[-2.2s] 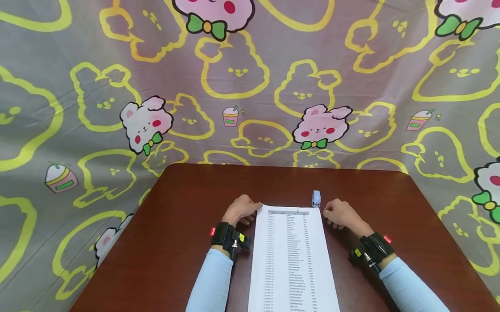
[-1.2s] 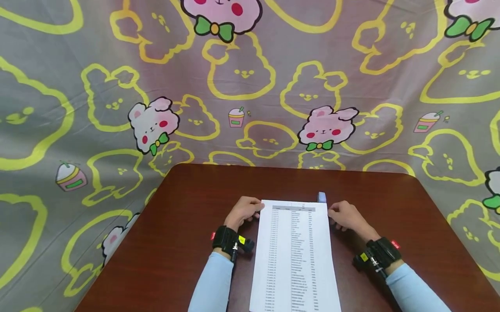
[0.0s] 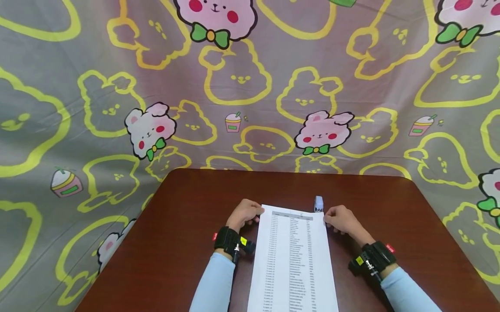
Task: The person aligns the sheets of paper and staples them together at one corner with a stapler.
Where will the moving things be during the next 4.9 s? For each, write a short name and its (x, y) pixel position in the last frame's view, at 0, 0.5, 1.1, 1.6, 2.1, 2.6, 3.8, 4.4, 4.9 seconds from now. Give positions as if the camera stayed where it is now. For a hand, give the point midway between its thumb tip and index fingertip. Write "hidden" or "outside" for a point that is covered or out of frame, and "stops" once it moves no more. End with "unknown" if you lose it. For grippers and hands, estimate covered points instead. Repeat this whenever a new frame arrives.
stack of printed white paper sheets: (292, 261) (292, 260) (291, 258) (293, 255) stops
left hand: (253, 209) (253, 206) (254, 204) (256, 206) (256, 204) (256, 203) (256, 200) (252, 191) (288, 183)
right hand: (311, 217) (311, 216) (310, 216) (313, 216) (312, 214) (312, 213) (312, 212) (314, 209) (312, 195)

